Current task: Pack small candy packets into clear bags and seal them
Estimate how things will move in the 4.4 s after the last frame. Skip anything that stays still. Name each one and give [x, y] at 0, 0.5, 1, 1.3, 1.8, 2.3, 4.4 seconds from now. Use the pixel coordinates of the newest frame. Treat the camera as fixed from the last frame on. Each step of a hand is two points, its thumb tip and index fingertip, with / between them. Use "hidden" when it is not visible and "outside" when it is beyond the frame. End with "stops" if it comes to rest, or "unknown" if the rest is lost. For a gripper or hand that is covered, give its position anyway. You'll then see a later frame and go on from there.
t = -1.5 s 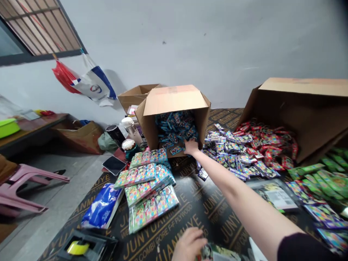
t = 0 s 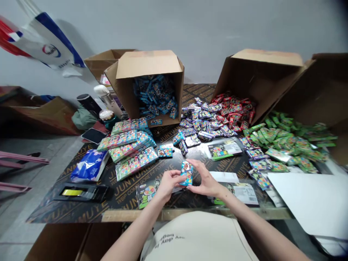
clear bag with printed card: [155, 191] [162, 186] [165, 181] [165, 184] [166, 184] [166, 184] [179, 177]
purple candy packets: [183, 148] [183, 148] [183, 148] [188, 149] [189, 158] [189, 162] hidden
left hand: [186, 175]/[186, 175] [173, 194]/[175, 167] [175, 190]/[172, 162] [181, 184]/[177, 162] [187, 167]/[192, 157] [188, 162]/[188, 158] [177, 184]/[180, 167]
right hand: [191, 186]/[188, 161] [194, 189]/[188, 167] [188, 169]/[187, 155] [188, 154]/[188, 144] [192, 166]/[188, 152] [194, 172]/[191, 152] [232, 114]/[235, 109]

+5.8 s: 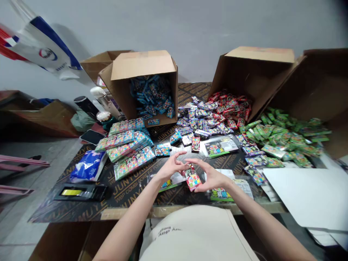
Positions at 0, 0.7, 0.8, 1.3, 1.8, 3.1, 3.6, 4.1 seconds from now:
clear bag with printed card: [167, 181] [174, 176] [176, 176] [181, 172] [181, 173] [162, 180] [167, 176] [172, 168]
red candy packets: [192, 179] [194, 172] [195, 172] [197, 167] [201, 168] hidden hidden hidden
green candy packets: hidden hidden hidden hidden hidden [202, 177] [194, 165] [186, 158]
left hand: [189, 166]/[187, 154] [174, 187]/[177, 161] [175, 187]/[175, 159] [180, 181]/[175, 156] [181, 181]/[175, 156] [198, 170]/[198, 169] [182, 179]/[176, 161] [179, 177]/[172, 154]
right hand: [196, 191]/[188, 162] [196, 185]/[193, 161] [195, 184]/[193, 160] [193, 186]/[195, 157] [198, 183]/[197, 154] [207, 165]/[201, 156] [194, 174]/[192, 156] [191, 170]/[192, 145]

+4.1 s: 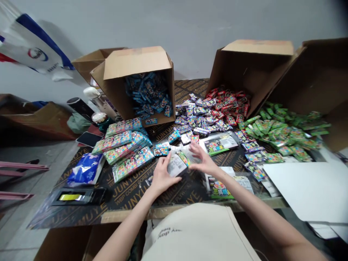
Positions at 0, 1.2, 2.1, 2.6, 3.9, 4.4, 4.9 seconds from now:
clear bag with printed card: [172, 168] [191, 180] [195, 180] [194, 180] [187, 179] [176, 172] [190, 185]
left hand: [179, 176]/[172, 153] [185, 161]/[186, 159] [186, 162]/[189, 163] [189, 163]/[194, 162] [186, 180]/[190, 162] [189, 196]/[194, 185] [184, 166]/[185, 161]
right hand: [190, 169]/[191, 143] [195, 158]/[195, 156] [222, 160]/[221, 158] [223, 167]/[221, 169] [231, 162]/[231, 161] [231, 168]/[232, 169] [231, 160]/[230, 160]

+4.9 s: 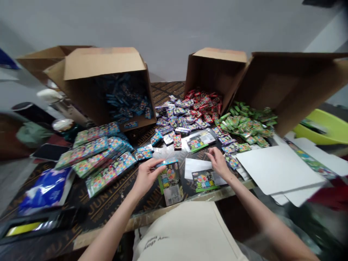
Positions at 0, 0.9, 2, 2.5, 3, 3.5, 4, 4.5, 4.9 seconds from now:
clear bag with printed card: [171, 183] [167, 185] [168, 185] [168, 185] [169, 186] [167, 187] [165, 188] [172, 180] [117, 170]
left hand: [165, 166]/[166, 161] [165, 169]/[165, 172] [165, 172]/[166, 174] [165, 178]/[167, 179] [163, 178]/[172, 173] [164, 172]/[165, 174] [170, 171]/[163, 169] [172, 201]/[178, 178] [127, 175]/[118, 160]
right hand: [208, 153]/[208, 154] [176, 164]/[179, 155] [178, 167]/[183, 160] [179, 171]/[182, 166] [183, 165]/[182, 159] [167, 170]/[173, 167] [166, 168]/[171, 165] [184, 149]/[184, 139] [202, 147]/[194, 143]

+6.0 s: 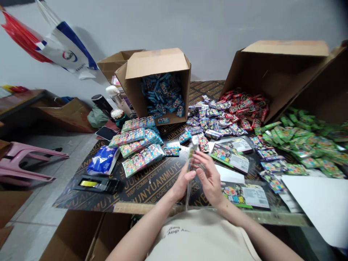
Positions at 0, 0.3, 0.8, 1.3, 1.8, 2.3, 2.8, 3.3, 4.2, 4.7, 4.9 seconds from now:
clear bag with printed card: [191, 170] [191, 183] [187, 183] [193, 169] [187, 178] [187, 180] [188, 182] [180, 182] [195, 176] [199, 175] [202, 174]
left hand: [196, 173]/[200, 163] [196, 181]/[203, 167] [188, 171]/[192, 169] [178, 166]/[189, 166] [186, 183]/[195, 179] [186, 175]/[188, 180] [191, 195]/[195, 177] [183, 175]/[186, 175] [194, 175]/[193, 175] [196, 182]/[197, 174] [196, 178]/[199, 169]
right hand: [198, 169]/[193, 158] [198, 167]/[204, 166] [197, 166]/[201, 143] [203, 151]/[202, 154] [194, 167]/[198, 162] [193, 161]/[198, 140] [195, 184]/[192, 176] [189, 165]/[191, 149] [196, 160]/[196, 154] [210, 153]/[202, 157] [218, 156]/[206, 158]

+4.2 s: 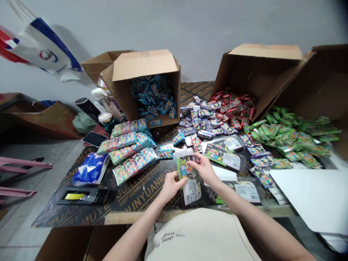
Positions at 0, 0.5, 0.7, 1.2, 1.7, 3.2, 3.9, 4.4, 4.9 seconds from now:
clear bag with printed card: [189, 179] [193, 178] [195, 177] [196, 186] [197, 186] [189, 186] [159, 179] [154, 181] [160, 181]
blue candy packets: [165, 153] [165, 153] [165, 153] [165, 153] [165, 153] [165, 153] [166, 151] [179, 174] [185, 172]
left hand: [188, 178]/[187, 177] [190, 185]/[191, 177] [190, 181]/[193, 172] [185, 166]/[189, 167] [189, 170]/[193, 167] [180, 173]/[180, 176] [151, 173]/[156, 176] [179, 168]/[183, 171] [172, 188]/[172, 162]
right hand: [189, 162]/[189, 156] [202, 155]/[194, 159] [210, 158]/[198, 160] [204, 163]/[199, 163] [204, 170]/[200, 165] [202, 184]/[202, 164] [171, 156]/[169, 153] [187, 186]/[181, 161] [189, 181]/[184, 162]

